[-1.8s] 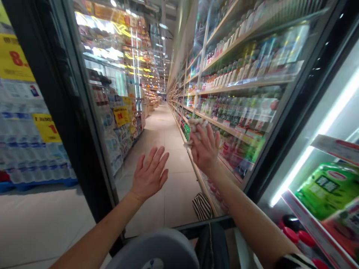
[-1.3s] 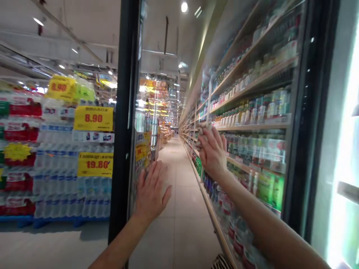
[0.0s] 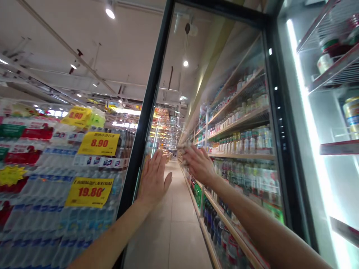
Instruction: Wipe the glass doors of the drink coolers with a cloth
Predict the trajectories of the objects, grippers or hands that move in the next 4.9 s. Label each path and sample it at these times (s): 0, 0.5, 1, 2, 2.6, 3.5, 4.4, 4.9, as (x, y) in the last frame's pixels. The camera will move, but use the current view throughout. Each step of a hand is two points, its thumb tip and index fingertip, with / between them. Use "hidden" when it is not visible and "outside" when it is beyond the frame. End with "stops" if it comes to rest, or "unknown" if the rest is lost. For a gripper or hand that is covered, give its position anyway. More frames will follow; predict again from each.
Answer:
crumpled grey-white cloth: (186, 152) (243, 138) (253, 146) (211, 120) (212, 125) (235, 126) (197, 130) (193, 136)
left hand: (169, 171)/(167, 155) (181, 152)/(177, 138) (180, 153)/(177, 138) (174, 132)/(170, 119) (175, 132)/(168, 118) (171, 137)/(168, 123) (180, 140)/(182, 127) (208, 147)/(206, 133)
right hand: (192, 161)/(185, 152) (232, 145)/(232, 138) (243, 151)/(245, 143) (211, 130)/(209, 121) (206, 135)/(204, 125) (225, 132)/(224, 124) (197, 138)/(200, 122) (215, 156)/(222, 141)

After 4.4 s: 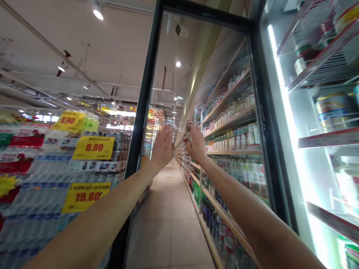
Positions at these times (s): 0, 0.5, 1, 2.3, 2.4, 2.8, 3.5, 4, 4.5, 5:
crumpled grey-white cloth: (189, 132) (186, 137) (193, 147) (183, 137) (166, 133) (161, 142) (169, 155) (163, 157) (182, 182) (185, 180)
left hand: (173, 142)/(175, 130) (200, 147)/(197, 135) (194, 151)/(196, 140) (188, 150)/(190, 138) (180, 146)/(179, 134) (175, 160)/(177, 147) (178, 168)/(180, 154) (175, 172)/(177, 159) (183, 186)/(190, 173) (188, 190)/(195, 180)
right hand: (190, 140)/(191, 125) (207, 155)/(213, 141) (208, 156)/(212, 144) stops

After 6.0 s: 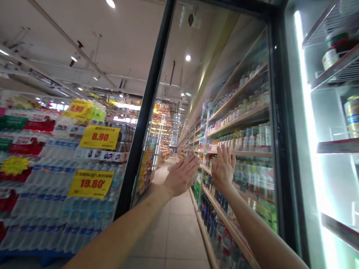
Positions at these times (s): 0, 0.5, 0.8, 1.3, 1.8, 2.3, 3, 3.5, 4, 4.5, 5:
crumpled grey-white cloth: (188, 164) (184, 164) (177, 153) (191, 184) (168, 172) (156, 165) (181, 166) (197, 150) (223, 161) (241, 174) (243, 189)
left hand: (194, 173)/(198, 160) (191, 174)/(195, 162) (190, 171)/(192, 158) (192, 187)/(199, 177) (175, 182)/(179, 169) (165, 176)/(164, 161) (187, 177)/(191, 164) (208, 169)/(210, 157) (228, 171)/(232, 162) (245, 178)/(250, 171) (246, 195)/(252, 187)
right hand: (214, 157)/(217, 145) (211, 166)/(216, 153) (210, 165)/(216, 153) (211, 166)/(216, 153) (211, 166)/(216, 153) (211, 166)/(215, 153) (214, 168)/(216, 154) (230, 169)/(234, 156) (246, 171)/(249, 160) (261, 179)/(262, 167) (264, 180)/(265, 168)

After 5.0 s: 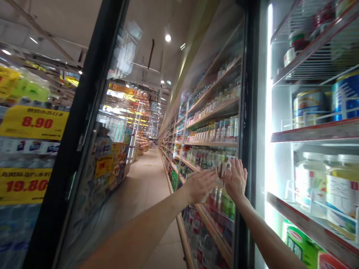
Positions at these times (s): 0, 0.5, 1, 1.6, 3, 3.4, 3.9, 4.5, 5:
crumpled grey-white cloth: (210, 179) (188, 163) (167, 165) (139, 169) (104, 195) (112, 171) (129, 170) (124, 154) (103, 139)
left hand: (212, 185)/(218, 177) (192, 184)/(199, 174) (173, 171)/(180, 160) (146, 192)/(155, 178) (108, 212)/(115, 192) (120, 192)/(123, 174) (136, 184)/(140, 167) (137, 165)/(138, 150) (128, 156)/(124, 139)
right hand: (229, 169)/(230, 159) (224, 171)/(226, 158) (192, 166)/(195, 151) (187, 168)/(190, 153) (149, 187)/(146, 171) (153, 190)/(150, 174) (165, 183)/(164, 167) (183, 177)/(187, 162) (183, 177)/(187, 163)

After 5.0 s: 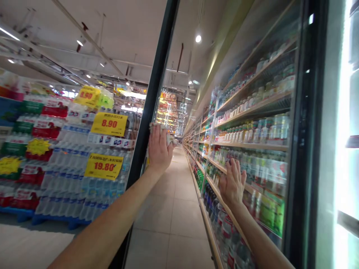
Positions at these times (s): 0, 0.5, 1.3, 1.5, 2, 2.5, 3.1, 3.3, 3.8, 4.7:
crumpled grey-white cloth: (162, 137) (184, 158) (195, 181) (179, 155) (166, 162) (173, 196) (153, 189) (161, 198) (162, 175) (175, 176)
left hand: (178, 151)/(176, 137) (189, 169)/(194, 157) (198, 188)/(205, 178) (188, 172)/(190, 159) (175, 178)/(178, 164) (173, 204)/(179, 192) (162, 203)/(165, 189) (166, 206)/(171, 193) (172, 189)/(174, 174) (181, 186)/(184, 172)

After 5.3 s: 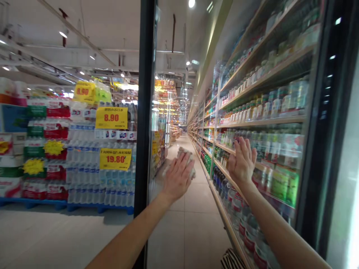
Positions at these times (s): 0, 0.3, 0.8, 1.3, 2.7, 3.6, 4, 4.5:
crumpled grey-white cloth: (185, 162) (195, 154) (195, 155) (214, 161) (254, 160) (287, 177) (294, 179) (278, 180)
left hand: (187, 170)/(191, 156) (193, 163)/(191, 146) (175, 172)/(166, 155) (176, 170)/(170, 154) unknown
right hand: (231, 154)/(236, 140) (203, 167)/(204, 151) (195, 162)/(191, 155) (206, 166)/(206, 163) (240, 167)/(244, 156) (276, 180)/(282, 168) (283, 184)/(288, 172) (271, 186)/(278, 173)

